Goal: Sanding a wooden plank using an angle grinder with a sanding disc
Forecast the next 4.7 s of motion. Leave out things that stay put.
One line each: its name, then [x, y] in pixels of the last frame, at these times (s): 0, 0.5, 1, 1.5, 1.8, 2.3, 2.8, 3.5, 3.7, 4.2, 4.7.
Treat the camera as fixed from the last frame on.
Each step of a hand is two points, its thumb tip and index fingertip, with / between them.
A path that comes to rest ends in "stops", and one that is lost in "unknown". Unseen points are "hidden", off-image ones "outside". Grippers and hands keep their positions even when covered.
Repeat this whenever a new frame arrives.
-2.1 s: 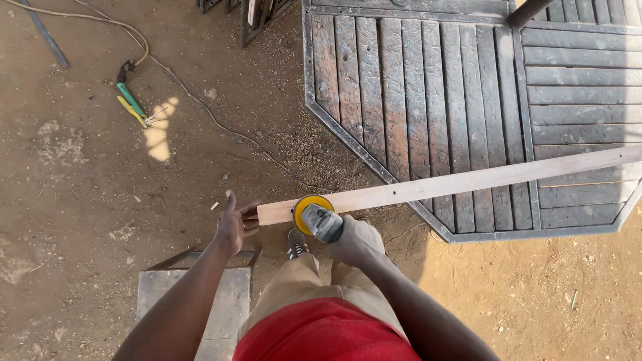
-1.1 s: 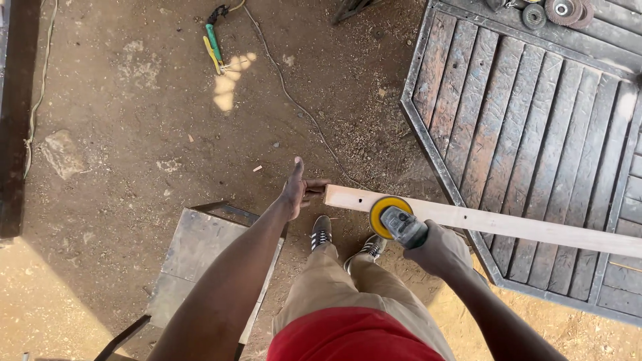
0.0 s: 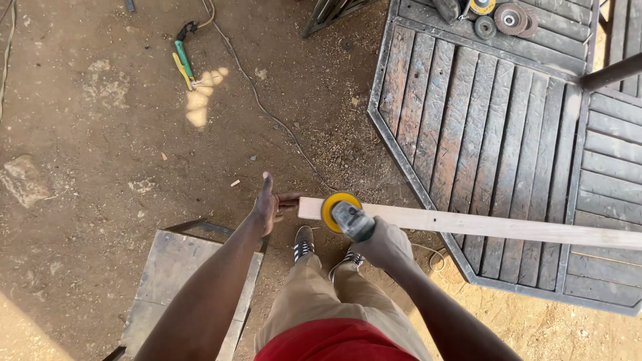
long pale wooden plank: [507, 228] [502, 228] [512, 228] [523, 228] stops
green angle grinder with yellow sanding disc: [361, 229] [332, 233] [462, 254] [372, 232] [486, 261] [362, 247] [496, 268] [466, 263] [511, 276] [412, 241] [506, 256]
left hand: [263, 176]/[302, 195] [266, 174]/[302, 195] [266, 175]/[301, 195] [267, 175]/[296, 194] [271, 175]/[299, 194] [271, 172]/[298, 195] [271, 174]/[296, 195] [267, 180]/[291, 198] [270, 178]/[295, 196] [290, 185]/[297, 197] [295, 192]/[297, 197]
right hand: [347, 248]/[366, 235] [324, 255]/[343, 236] [437, 264]/[456, 265] [363, 251]/[380, 238] [467, 269]/[481, 271] [356, 262]/[371, 251] [472, 274]/[489, 276] [443, 270]/[460, 270] [488, 281]/[503, 285] [409, 257]/[418, 247] [486, 268]/[500, 268]

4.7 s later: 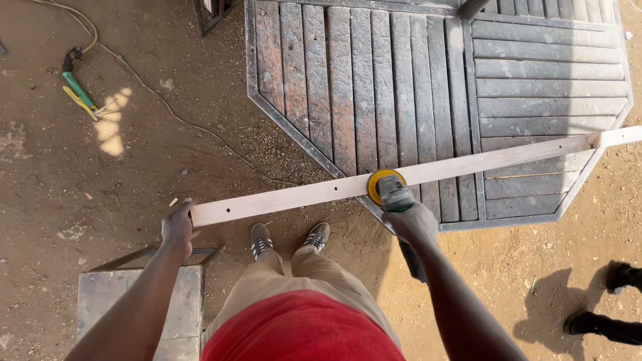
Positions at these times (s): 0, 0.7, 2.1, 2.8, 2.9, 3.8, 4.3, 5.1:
long pale wooden plank: [423, 172] [428, 174] [430, 172] [425, 174] [428, 172] [388, 180] [389, 182] [396, 181]
green angle grinder with yellow sanding disc: [399, 205] [464, 210] [336, 219] [456, 195] [415, 196] [337, 215] [262, 221] [244, 227]
left hand: [190, 199]/[198, 203] [191, 198]/[191, 208] [190, 197]/[188, 205] [187, 200]/[186, 210] [188, 200]/[187, 209] [204, 200]/[203, 203] [158, 187]/[206, 202] [163, 188]/[211, 203]
right hand: [381, 222]/[401, 217] [444, 216]/[460, 217] [330, 240]/[342, 221] [436, 206]/[452, 204] [400, 212]/[416, 206] [324, 237]/[344, 216] [252, 244]/[273, 225] [234, 253]/[257, 232]

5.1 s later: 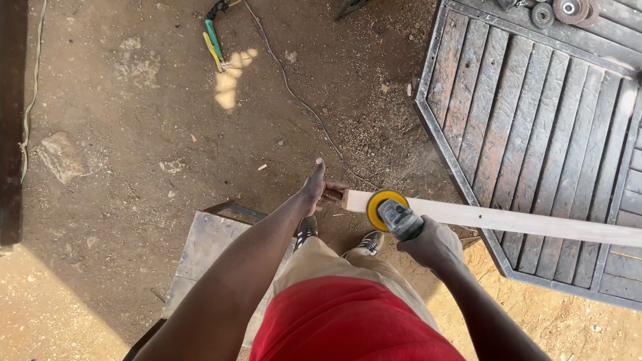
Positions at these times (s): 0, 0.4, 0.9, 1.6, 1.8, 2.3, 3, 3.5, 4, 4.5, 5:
long pale wooden plank: [537, 225] [536, 224] [551, 226] [568, 227] [569, 226] [566, 228] [561, 225] [561, 225] [571, 227] [543, 222] [508, 213]
green angle grinder with yellow sanding disc: [407, 227] [406, 242] [394, 236] [399, 232] [480, 245] [568, 239] [360, 189] [405, 192] [617, 249] [626, 289] [630, 312]
left hand: [316, 161]/[348, 187] [319, 160]/[347, 188] [320, 160]/[344, 187] [325, 162]/[342, 186] [330, 170]/[342, 187] [325, 192]/[341, 205] [312, 204]/[342, 202] [324, 197]/[329, 204] [418, 216]/[392, 182] [463, 228]/[471, 201] [424, 208]/[433, 194]
right hand: [395, 247]/[415, 234] [391, 261]/[411, 246] [380, 253]/[402, 242] [384, 248]/[405, 239] [453, 258]/[470, 259] [541, 238]/[556, 240] [352, 221]/[364, 209] [391, 213]/[409, 205] [590, 250]/[602, 257] [605, 278]/[608, 287] [612, 303]/[607, 307]

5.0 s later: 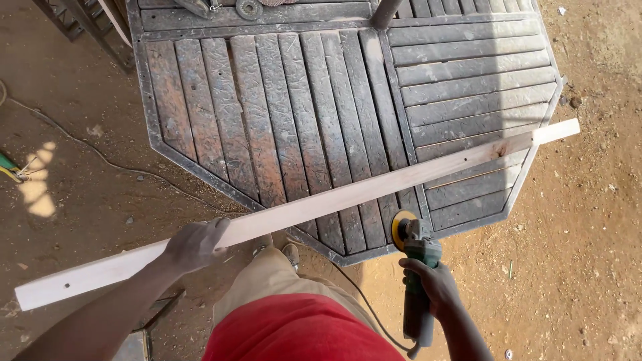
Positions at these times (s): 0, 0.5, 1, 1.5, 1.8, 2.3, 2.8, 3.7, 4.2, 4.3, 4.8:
long pale wooden plank: [326, 203] [306, 199] [293, 199] [275, 202] [285, 200] [285, 200] [288, 201] [321, 189] [349, 199] [352, 199] [344, 201]
green angle grinder with yellow sanding disc: [420, 264] [475, 206] [467, 164] [330, 177] [209, 195] [161, 199] [438, 169] [576, 215] [629, 182] [630, 174] [590, 173]
left hand: [224, 248]/[223, 231] [186, 236]/[177, 200] [202, 230]/[192, 208] [176, 233]/[174, 223] [123, 277]/[112, 261] [128, 285]/[110, 270] [257, 225]/[245, 205] [379, 190]/[375, 171] [394, 205]/[393, 180] stops
right hand: [401, 264]/[406, 266] [452, 209]/[465, 216] [449, 176]/[462, 176] [311, 196]/[328, 189] [192, 216]/[209, 204] [146, 225]/[177, 202] [419, 181]/[438, 175] [551, 220]/[560, 224] [609, 185]/[618, 193] [611, 178]/[621, 184] [573, 185]/[583, 187]

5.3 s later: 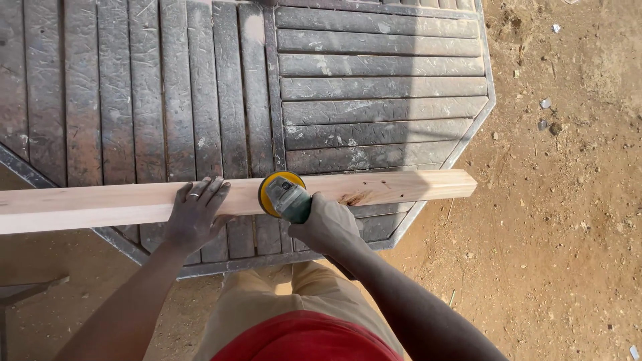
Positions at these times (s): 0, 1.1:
long pale wooden plank: [176, 201] [195, 185]
green angle grinder with yellow sanding disc: [298, 208] [503, 237]
left hand: [232, 217]/[229, 184] [224, 194]/[222, 163]
right hand: [285, 230]/[314, 215] [480, 238]/[489, 246]

